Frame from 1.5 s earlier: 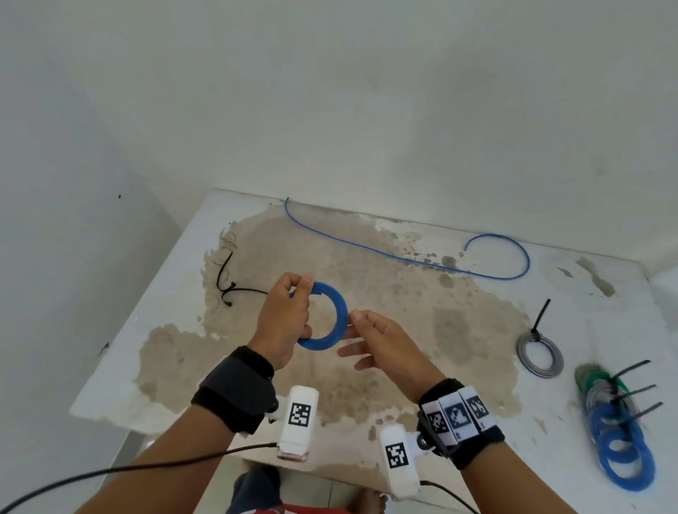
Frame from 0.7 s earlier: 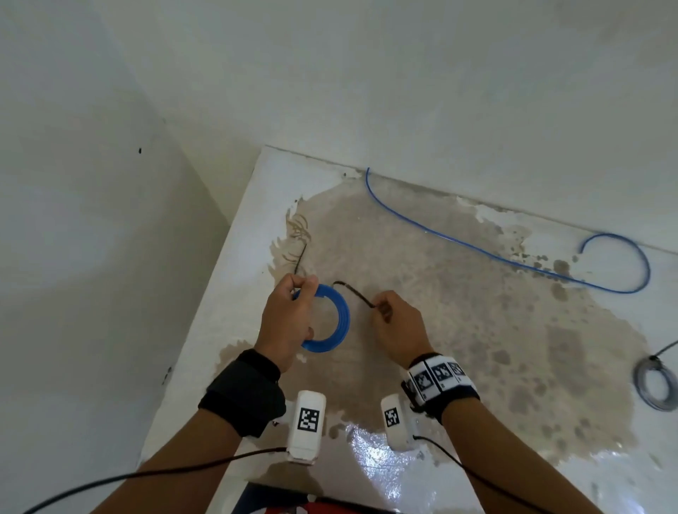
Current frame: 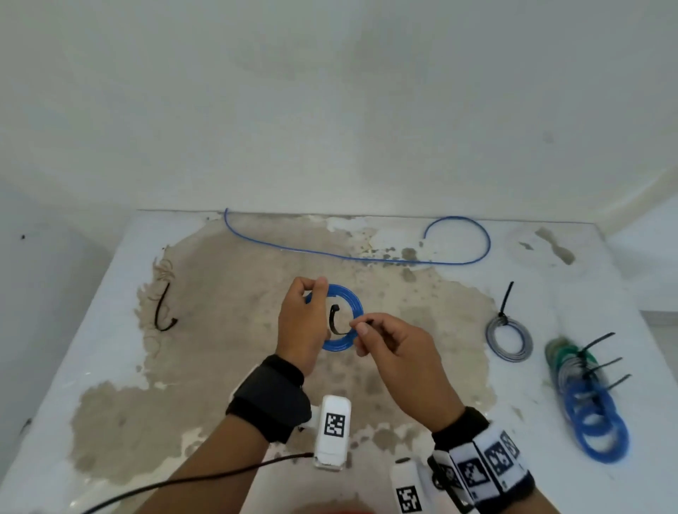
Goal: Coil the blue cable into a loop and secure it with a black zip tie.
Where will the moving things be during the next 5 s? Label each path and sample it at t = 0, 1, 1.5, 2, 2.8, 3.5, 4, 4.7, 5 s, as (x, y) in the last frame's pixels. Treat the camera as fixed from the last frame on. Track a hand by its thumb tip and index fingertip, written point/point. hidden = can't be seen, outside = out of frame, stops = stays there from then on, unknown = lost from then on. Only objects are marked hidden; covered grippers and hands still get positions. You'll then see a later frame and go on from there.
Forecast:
coiled blue cable with grey underside: (335, 318) (409, 336) (416, 335) (422, 341) (405, 352) (413, 370) stops
black zip tie: (335, 322) (442, 318) (441, 314) (452, 322) (444, 339) (441, 327) (439, 320) stops
left hand: (322, 277)/(325, 293) (390, 290)/(409, 291) (403, 282)/(419, 284) (411, 289)/(429, 290) (415, 310)/(425, 311) (409, 318)/(426, 319) (407, 317)/(405, 334) (408, 323)/(410, 339) (406, 320)/(421, 322)
right hand: (362, 327)/(350, 326) (429, 308)/(420, 296) (427, 292)/(423, 303) (434, 291)/(427, 303) (431, 298)/(423, 302) (411, 291)/(416, 305) (413, 280)/(412, 293) (414, 301)/(415, 307) (413, 296)/(415, 302)

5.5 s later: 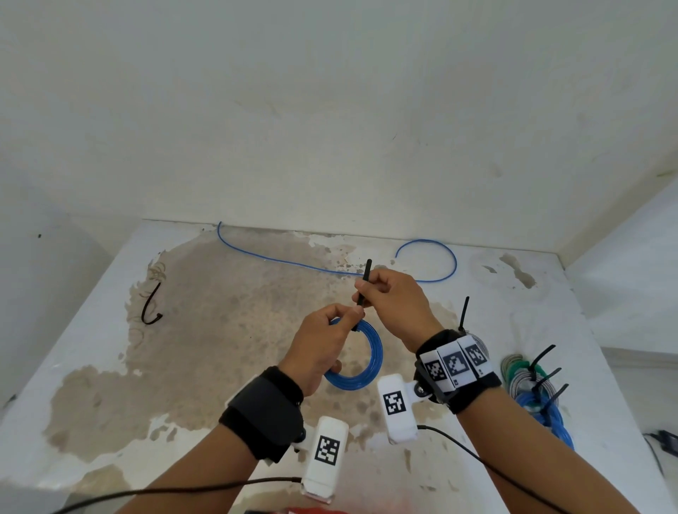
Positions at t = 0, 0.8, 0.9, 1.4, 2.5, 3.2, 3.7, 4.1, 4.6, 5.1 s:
coiled blue cable with grey underside: (353, 354) (337, 346) (336, 347) (342, 329) (441, 380) (467, 369) (467, 372) stops
black zip tie: (362, 291) (340, 291) (340, 302) (339, 293) (458, 352) (472, 332) stops
long thin blue cable: (350, 273) (350, 273) (350, 273) (350, 273) (350, 273) (350, 273) (350, 273) (350, 273) (340, 272) (320, 247)
left hand: (358, 306)/(361, 322) (339, 303)/(347, 311) (333, 303)/(346, 310) (319, 311)/(332, 312) (340, 387)/(340, 394) (372, 387)/(380, 395) (374, 379)/(382, 388) (323, 325)/(330, 334) (262, 281)/(271, 281) (246, 256)/(256, 241)
right hand: (358, 279)/(357, 291) (349, 308)/(348, 325) (349, 329)/(348, 338) (367, 316)/(350, 320) (441, 397)/(440, 394) (468, 390)/(462, 383) (468, 395)/(465, 386) (358, 341)/(354, 345) (300, 269)/(299, 266) (282, 239)/(278, 237)

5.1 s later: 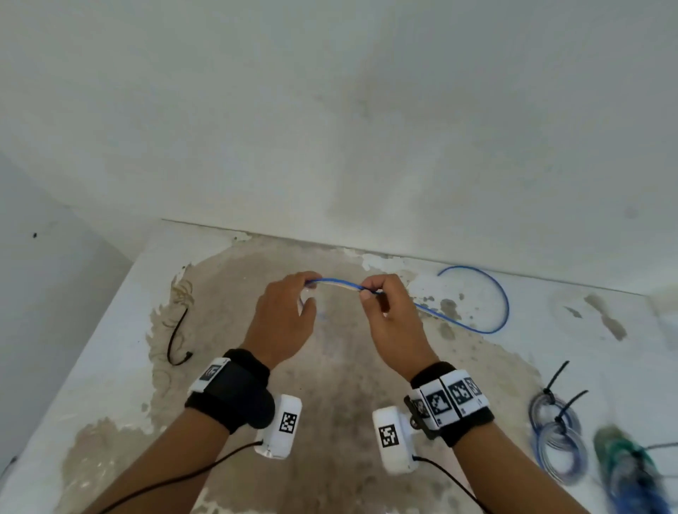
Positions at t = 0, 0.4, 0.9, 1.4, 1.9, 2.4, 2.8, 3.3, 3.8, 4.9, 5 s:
long thin blue cable: (408, 301) (462, 358) (491, 407) (398, 388) (333, 366) (346, 375) (345, 404) (333, 415) (299, 384) (342, 421) (348, 419)
left hand: (308, 303)/(320, 282) (389, 332)/(410, 327) (412, 375)/(394, 362) (351, 410)/(370, 377) (312, 357)/(335, 368) (310, 341)/(337, 337) (319, 373)/(322, 392) (322, 376)/(339, 406) (253, 314)/(263, 326) (361, 357)/(361, 422) (370, 355)/(363, 426)
right hand: (364, 292)/(362, 292) (466, 363)/(454, 361) (455, 420)/(469, 436) (371, 384)/(359, 408) (339, 360)/(329, 382) (324, 392)/(324, 404) (354, 368)/(345, 359) (345, 376)/(328, 379) (306, 434)/(288, 494) (384, 407)/(355, 414) (390, 407)/(355, 398)

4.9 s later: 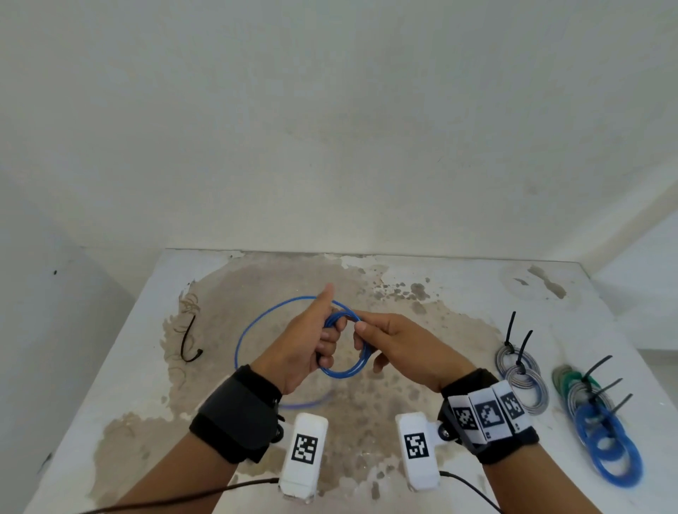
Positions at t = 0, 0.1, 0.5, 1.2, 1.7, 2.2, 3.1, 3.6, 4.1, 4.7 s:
long thin blue cable: (331, 344) (335, 343) (347, 343) (355, 344) (354, 337) (350, 341) (298, 277) (312, 285) (328, 291) (329, 316)
left hand: (336, 285)/(341, 328) (342, 282)/(342, 330) (350, 300)/(361, 331) (335, 284)/(338, 293) (341, 307)/(351, 322) (339, 307)/(345, 325) (267, 259)/(281, 265) (274, 273)/(286, 274) (296, 275)/(306, 284) (326, 293)/(334, 312)
right hand: (357, 319)/(337, 327) (360, 318)/(336, 316) (356, 312)/(350, 305) (357, 310)/(355, 312) (363, 289)/(352, 313) (358, 297)/(353, 326) (342, 314)/(328, 361) (364, 293)/(346, 302) (374, 280)/(353, 281) (353, 288)/(333, 297)

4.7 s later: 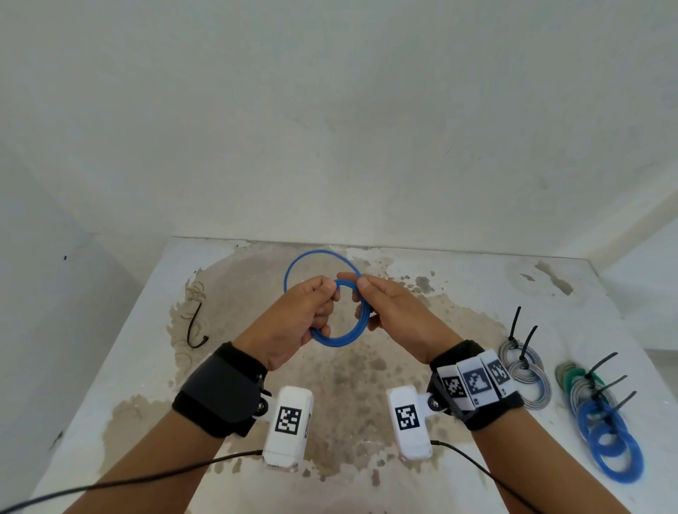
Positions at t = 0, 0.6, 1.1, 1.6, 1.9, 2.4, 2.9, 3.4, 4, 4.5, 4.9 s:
long thin blue cable: (334, 305) (338, 318) (335, 326) (354, 323) (358, 331) (359, 341) (355, 340) (322, 274) (315, 259) (339, 286) (341, 297)
left hand: (332, 282)/(339, 301) (336, 275)/(340, 308) (343, 285)/(350, 324) (336, 285)/(348, 319) (347, 290)/(354, 283) (351, 322)/(353, 323) (345, 321)/(352, 319) (305, 269)/(314, 268) (293, 257)/(302, 258) (320, 282)/(328, 282) (319, 291)/(329, 289)
right hand: (359, 277)/(338, 286) (361, 299)/(347, 302) (346, 305)/(346, 312) (359, 296)/(367, 317) (361, 299)/(366, 317) (361, 306)/(359, 316) (361, 307)/(353, 317) (393, 272)/(385, 291) (375, 284)/(362, 297) (369, 282)/(357, 282) (366, 290)/(354, 297)

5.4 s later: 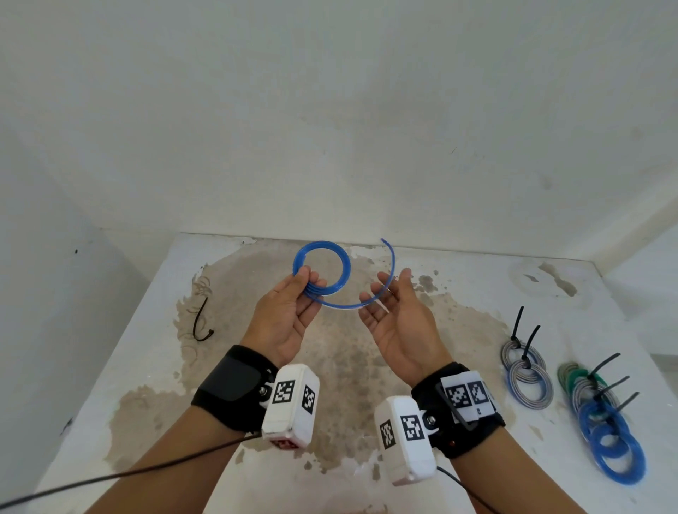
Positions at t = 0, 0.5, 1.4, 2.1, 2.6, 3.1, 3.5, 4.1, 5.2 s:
long thin blue cable: (325, 269) (322, 263) (351, 325) (338, 324) (345, 338) (388, 360) (426, 367) (390, 357) (166, 305)
left hand: (306, 269)/(316, 273) (303, 264)/(313, 265) (342, 309)/(347, 315) (331, 299)/(340, 310) (335, 300)/(345, 319) (381, 318)/(385, 332) (415, 323)/(414, 338) (373, 317)/(374, 331) (155, 283)/(157, 287)
right hand: (401, 270)/(374, 274) (397, 282)/(376, 279) (377, 297)/(359, 291) (363, 309)/(351, 291) (366, 320)/(356, 306) (397, 332)/(391, 342) (432, 336)/(426, 351) (397, 336)/(389, 344) (204, 315)/(209, 318)

